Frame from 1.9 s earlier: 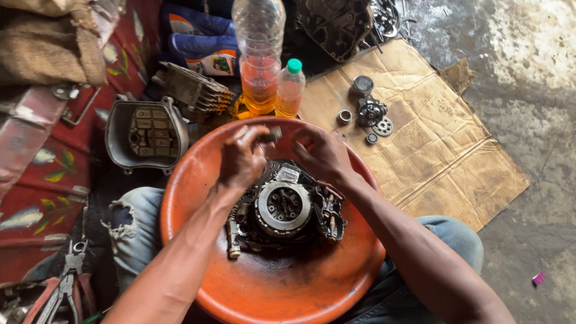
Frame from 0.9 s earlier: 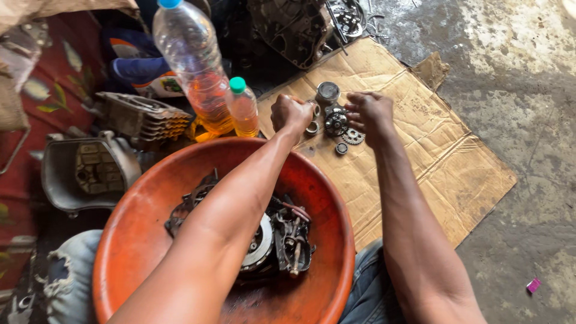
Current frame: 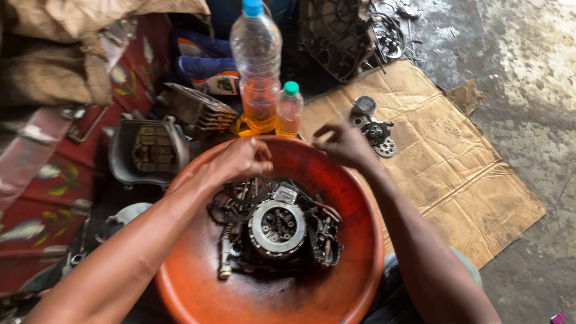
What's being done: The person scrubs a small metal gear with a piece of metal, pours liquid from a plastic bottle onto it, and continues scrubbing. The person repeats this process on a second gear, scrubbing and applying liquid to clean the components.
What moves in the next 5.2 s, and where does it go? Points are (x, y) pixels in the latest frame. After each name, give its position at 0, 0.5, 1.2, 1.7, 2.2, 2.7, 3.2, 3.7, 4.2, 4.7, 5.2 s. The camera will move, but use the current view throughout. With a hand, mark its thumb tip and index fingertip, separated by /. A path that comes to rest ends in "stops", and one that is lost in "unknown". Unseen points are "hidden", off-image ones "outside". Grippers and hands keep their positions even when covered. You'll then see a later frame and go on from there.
flat metal scrubbing brush: (285, 194) (285, 194) (285, 194) (285, 194) (285, 194) (285, 194) (274, 197) (273, 181) (272, 163) (267, 164) (267, 167)
small coil spring: hidden hidden hidden (249, 198) (249, 198) (249, 198) (246, 198) (243, 198) (241, 176) (244, 175) hidden
left hand: (272, 166)/(269, 155) (249, 207)/(241, 203) (239, 180)/(257, 181) (228, 167)/(241, 177) (244, 175)/(245, 182) (246, 187)/(248, 184) (245, 195)/(253, 191) (241, 193)/(247, 189) (244, 170)/(245, 166) (248, 174)/(249, 172) (250, 171)/(250, 170)
right hand: (316, 144)/(317, 138) (296, 182)/(296, 171) (286, 175)/(287, 181) (314, 133)/(304, 131) (282, 192)/(279, 189) (285, 197)/(282, 187) (281, 201)/(255, 188) (272, 193)/(264, 186) (259, 175)/(259, 162) (252, 174)/(262, 170) (254, 170)/(263, 164)

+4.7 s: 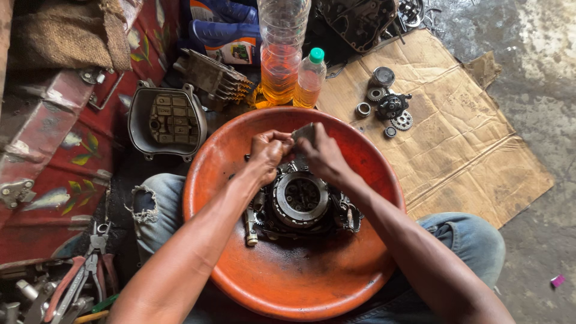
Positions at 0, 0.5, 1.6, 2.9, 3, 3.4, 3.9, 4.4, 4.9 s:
flat metal scrubbing brush: (303, 134) (304, 136) (312, 152) (318, 127) (317, 133) (309, 136) (298, 132) (311, 151) (305, 136)
right hand: (301, 140)/(308, 138) (305, 136)/(311, 131) (309, 156)/(318, 150) (315, 130)/(325, 129) (314, 137)/(323, 131) (309, 143)/(315, 140) (299, 135)/(307, 133) (313, 161)/(320, 146) (304, 141)/(313, 141)

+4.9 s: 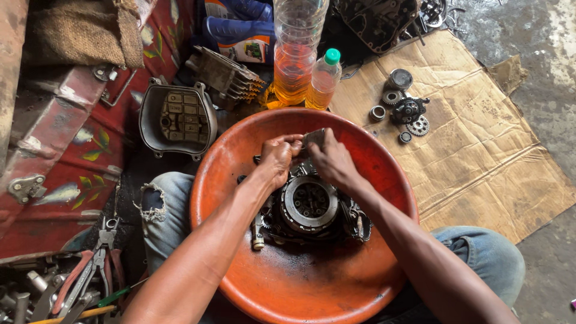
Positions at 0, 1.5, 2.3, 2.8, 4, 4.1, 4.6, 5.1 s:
flat metal scrubbing brush: (313, 139) (319, 143) (306, 145) (316, 133) (307, 142) (311, 141) (307, 142) (320, 161)
left hand: (300, 145)/(302, 138) (291, 126)/(298, 128) (296, 142)/(305, 128) (298, 141)/(305, 131) (296, 149)/(304, 137) (297, 150)/(304, 137) (297, 144)/(303, 137) (298, 139)/(300, 131)
right hand: (312, 144)/(321, 144) (317, 155)/(328, 148) (301, 144)/(313, 145) (312, 135)/(324, 134) (313, 145)/(315, 139) (321, 149)/(319, 142) (316, 145)/(321, 137) (320, 169)/(323, 162)

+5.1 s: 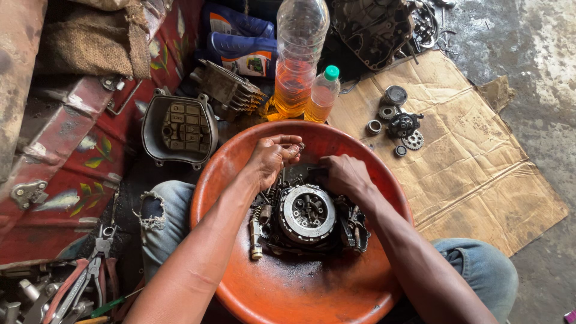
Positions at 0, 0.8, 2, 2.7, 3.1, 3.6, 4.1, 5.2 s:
flat metal scrubbing brush: (318, 171) (320, 141) (313, 146) (317, 148) (320, 138) (323, 137) (323, 142) (316, 164)
small coil spring: (298, 147) (306, 162) hidden (301, 157) hidden hidden hidden hidden
left hand: (297, 149)/(299, 141) (305, 161)/(310, 152) (302, 154)/(305, 144) (310, 149)/(309, 148) (314, 149)/(310, 141) (313, 150)/(311, 141) (315, 154)/(313, 146) (306, 185)/(308, 177)
right hand: (318, 179)/(321, 172) (311, 154)/(315, 151) (314, 148)/(308, 138) (317, 151)/(311, 146) (317, 144)/(313, 136) (317, 144)/(315, 136) (319, 146)/(315, 139) (314, 174)/(307, 166)

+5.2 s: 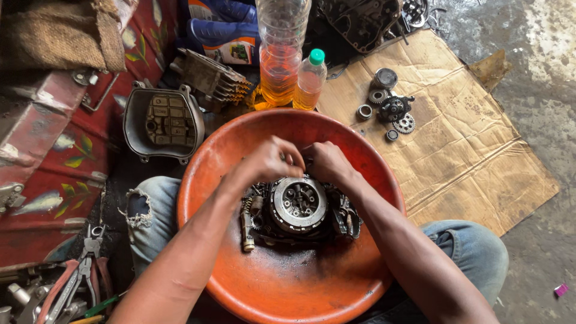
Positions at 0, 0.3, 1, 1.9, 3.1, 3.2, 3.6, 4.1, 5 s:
flat metal scrubbing brush: (308, 155) (310, 154) (312, 154) (323, 140) (303, 134) (301, 138) (310, 132) (314, 158) (302, 141)
left hand: (298, 177)/(299, 168) (284, 192)/(302, 189) (289, 196)/(298, 190) (320, 166)/(315, 161) (288, 139)/(287, 131) (288, 141)/(287, 130) (295, 148)/(297, 140) (288, 140)/(292, 136) (285, 134)/(286, 135)
right hand: (307, 165)/(299, 156) (311, 161)/(304, 150) (310, 160)/(306, 149) (329, 146)/(318, 136) (302, 138)/(309, 135) (302, 143)/(309, 136) (311, 135)/(321, 132) (312, 163)/(320, 149) (298, 137)/(306, 134)

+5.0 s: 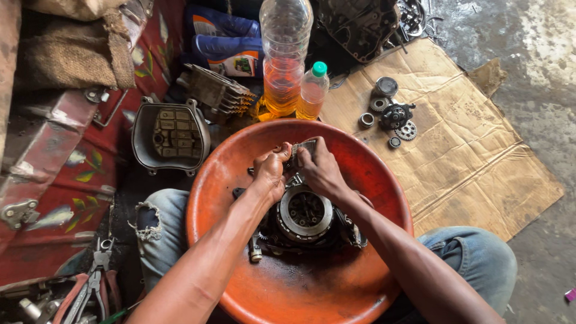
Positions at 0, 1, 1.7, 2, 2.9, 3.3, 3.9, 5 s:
flat metal scrubbing brush: (305, 149) (311, 152) (296, 162) (312, 165) (309, 152) (300, 149) (316, 168) (302, 155)
right hand: (301, 146)/(310, 143) (309, 163)/(310, 151) (308, 169)/(300, 149) (319, 168)/(310, 165) (306, 159)/(302, 149) (302, 157)/(296, 146) (312, 174)/(311, 165) (304, 160)/(302, 147)

